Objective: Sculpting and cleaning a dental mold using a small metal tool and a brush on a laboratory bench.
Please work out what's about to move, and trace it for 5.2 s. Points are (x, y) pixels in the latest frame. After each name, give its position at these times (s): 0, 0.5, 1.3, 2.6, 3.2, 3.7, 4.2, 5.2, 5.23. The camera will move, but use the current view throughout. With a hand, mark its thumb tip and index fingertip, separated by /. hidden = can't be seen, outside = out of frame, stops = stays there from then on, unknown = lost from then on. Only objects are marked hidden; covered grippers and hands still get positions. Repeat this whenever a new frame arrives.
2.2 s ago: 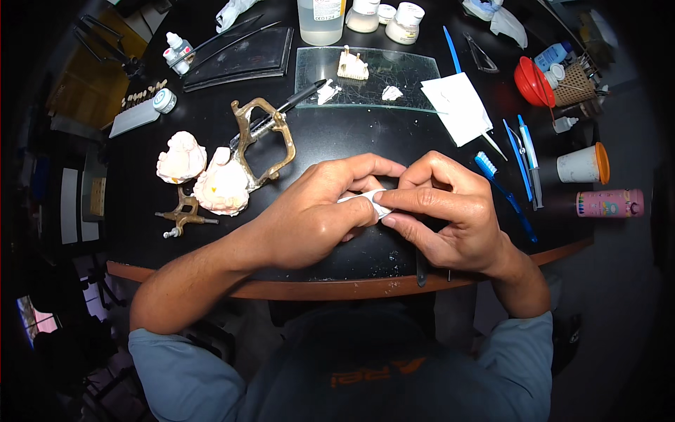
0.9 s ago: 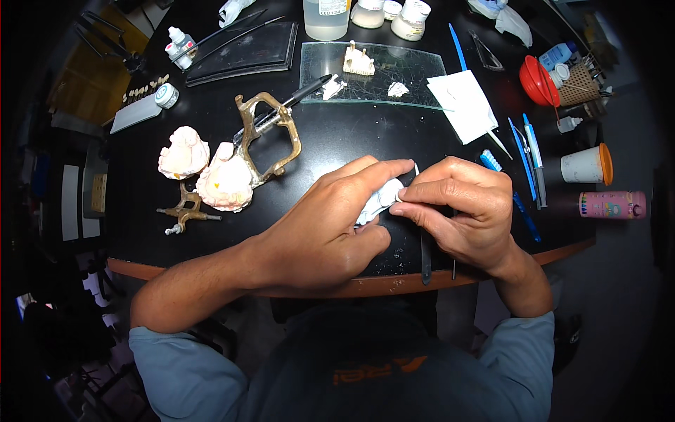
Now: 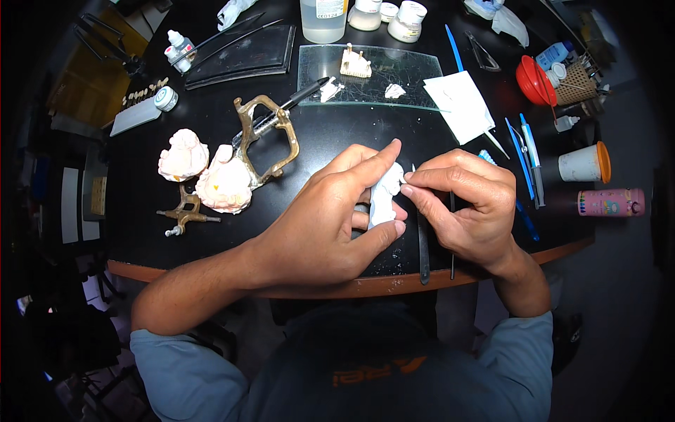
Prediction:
white plaster dental cast: (384, 196) (387, 199) (385, 195) (383, 191) (381, 197) (382, 212) (387, 204) stops
left hand: (397, 225)/(403, 147) (395, 229)/(412, 152) (381, 224)/(404, 145) (367, 224)/(396, 136) (362, 224)/(390, 130) (358, 214)/(393, 152) (364, 223)/(406, 138) (372, 219)/(402, 156) (374, 220)/(403, 157)
right hand: (413, 185)/(411, 178) (419, 179)/(417, 175) (418, 177)/(420, 174) (410, 189)/(409, 177) (400, 199)/(403, 191) (402, 217)/(397, 200) (404, 211)/(405, 201) (400, 222)/(395, 194) (400, 222)/(396, 195)

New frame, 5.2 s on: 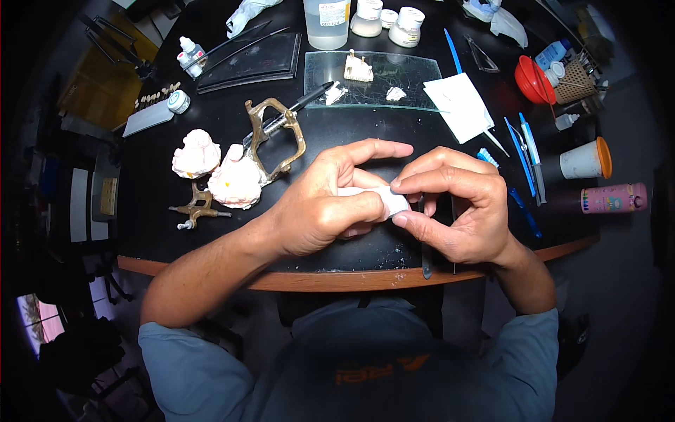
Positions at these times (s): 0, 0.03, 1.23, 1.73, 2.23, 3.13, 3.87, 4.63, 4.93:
white plaster dental cast: (387, 200) (387, 201) (382, 204) (377, 211) (387, 214) (388, 215) (381, 213) (373, 213) (374, 213)
left hand: (374, 212)/(403, 154) (375, 213)/(404, 155) (362, 207)/(403, 152) (376, 194)/(401, 170) (387, 196)/(404, 171) (383, 198)/(406, 168) (374, 191)/(403, 157) (366, 150)/(406, 181) (368, 150)/(406, 179)
right hand: (401, 216)/(396, 189) (401, 216)/(397, 189) (398, 217)/(396, 190) (395, 218)/(394, 188) (393, 220)/(396, 190) (394, 222)/(394, 192) (392, 219)/(393, 195) (394, 232)/(388, 206) (395, 232)/(387, 206)

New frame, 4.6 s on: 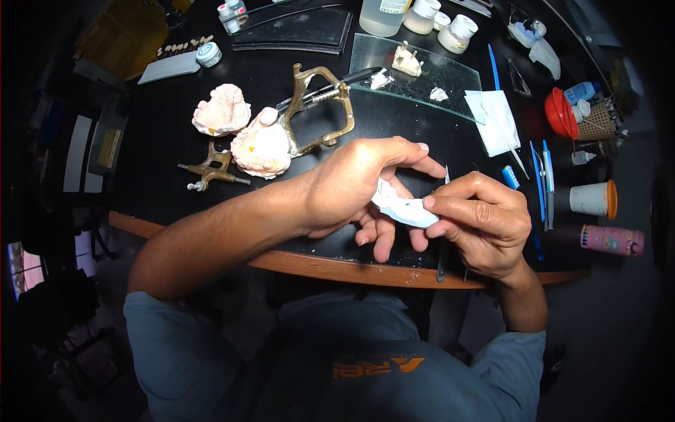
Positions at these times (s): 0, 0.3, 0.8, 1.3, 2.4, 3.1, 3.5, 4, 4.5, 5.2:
white plaster dental cast: (403, 207) (404, 207) (406, 206) (416, 218) (412, 214) (407, 194) (413, 215) (416, 206) (411, 201) (402, 202)
left hand: (408, 142)/(435, 181) (411, 143)/(435, 179) (421, 173)/(441, 172) (421, 205)/(442, 178) (416, 195)/(445, 170) (413, 209)/(442, 171) (415, 198)/(443, 170) (397, 205)/(445, 156) (395, 213)/(448, 150) (399, 212)/(449, 156)

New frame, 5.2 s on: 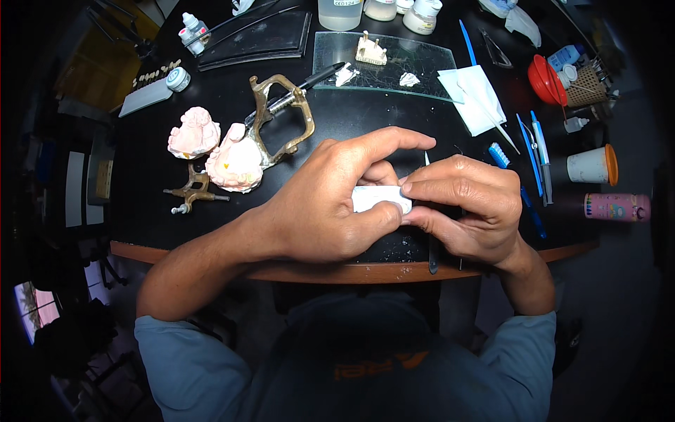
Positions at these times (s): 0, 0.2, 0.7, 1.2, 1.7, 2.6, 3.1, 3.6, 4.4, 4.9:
white plaster dental cast: (380, 197) (379, 198) (387, 216) (377, 202) (377, 203) (384, 203) (395, 202) (395, 200) (389, 186) (388, 193)
left hand: (378, 208)/(425, 142) (375, 210)/(417, 149) (385, 198)/(418, 161) (380, 155)/(412, 159) (380, 162)/(413, 161) (382, 180)/(414, 156) (386, 186)/(419, 155) (387, 185)/(420, 155) (389, 200)/(418, 151) (391, 175)/(413, 162)
right hand: (402, 217)/(407, 188) (400, 220)/(405, 191) (399, 228)/(405, 197) (399, 222)/(407, 194) (400, 223)/(405, 195) (400, 216)/(403, 190) (435, 183)/(429, 168) (424, 190)/(420, 180) (415, 197)/(414, 174) (481, 205)/(467, 200)

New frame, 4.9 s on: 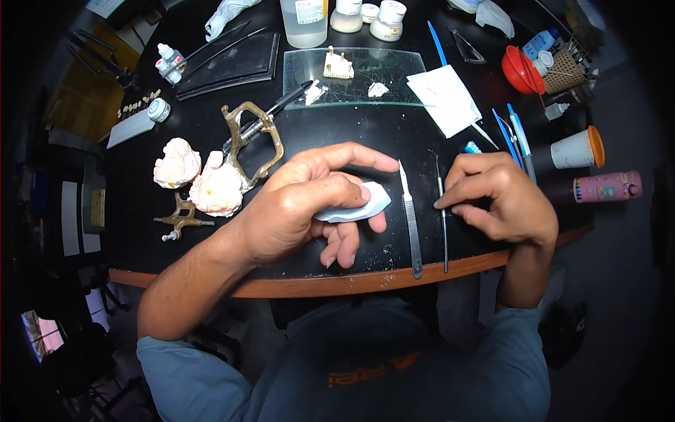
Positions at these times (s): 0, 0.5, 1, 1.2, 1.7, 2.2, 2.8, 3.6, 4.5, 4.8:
white plaster dental cast: (362, 206) (354, 192) (354, 189) (357, 194) (362, 197) (360, 196) (359, 194) (347, 169) stops
thin hooked metal dental probe: (443, 211) (440, 206) (500, 187) (480, 199) (474, 195) (476, 201) (472, 200) (469, 183) (446, 202) (444, 203)
left hand: (360, 189)/(386, 171) (352, 172)/(386, 170) (357, 164)/(386, 167) (359, 174)/(390, 177) (362, 179)/(392, 180) (359, 176)/(394, 178) (358, 177)/(389, 174) (364, 185)/(390, 151) (355, 188)/(372, 150) (355, 185)/(377, 149)
right hand: (462, 206)/(446, 203) (449, 206)/(441, 205) (489, 190)/(505, 172) (470, 202)/(481, 184) (470, 193)/(480, 178) (471, 201)/(480, 189) (462, 201)/(467, 192) (485, 176)/(469, 173) (448, 203)/(440, 187) (441, 204)/(438, 189)

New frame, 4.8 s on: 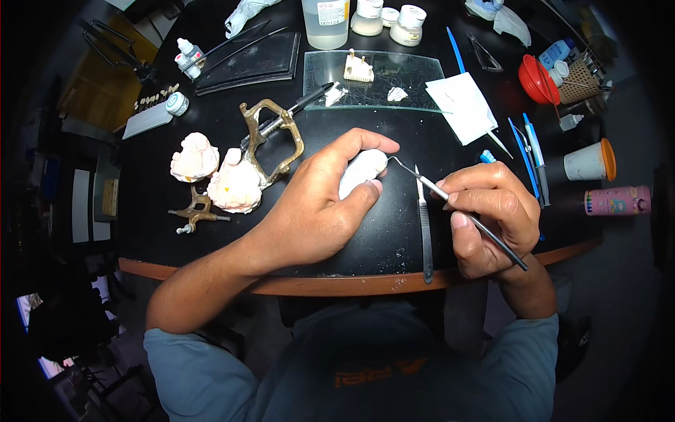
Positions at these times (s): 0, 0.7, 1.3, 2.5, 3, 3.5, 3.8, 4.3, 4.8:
white plaster dental cast: (362, 171) (363, 172) (362, 172) (365, 177) (367, 177) (366, 176) (367, 178) (371, 187) (375, 203)
thin hooked metal dental probe: (460, 210) (456, 213) (447, 218) (447, 183) (444, 157) stops
flat-handled steel scalpel: (425, 223) (425, 223) (425, 223) (425, 223) (425, 223) (421, 229) (490, 179) (482, 193) (476, 214)
left hand: (372, 188)/(395, 153) (365, 187)/(390, 151) (365, 184)/(388, 150) (376, 188)/(387, 155) (379, 190)/(383, 159) (381, 190)/(386, 158) (384, 189)/(391, 157) (391, 199)/(399, 171) (383, 210)/(393, 185)
right hand: (456, 210)/(453, 196) (450, 208)/(448, 196) (445, 211)/(440, 202) (453, 186)/(449, 180) (445, 221)/(426, 217) (433, 216)/(428, 213) (449, 193)/(454, 177) (444, 202)/(447, 200) (425, 205)/(438, 205)

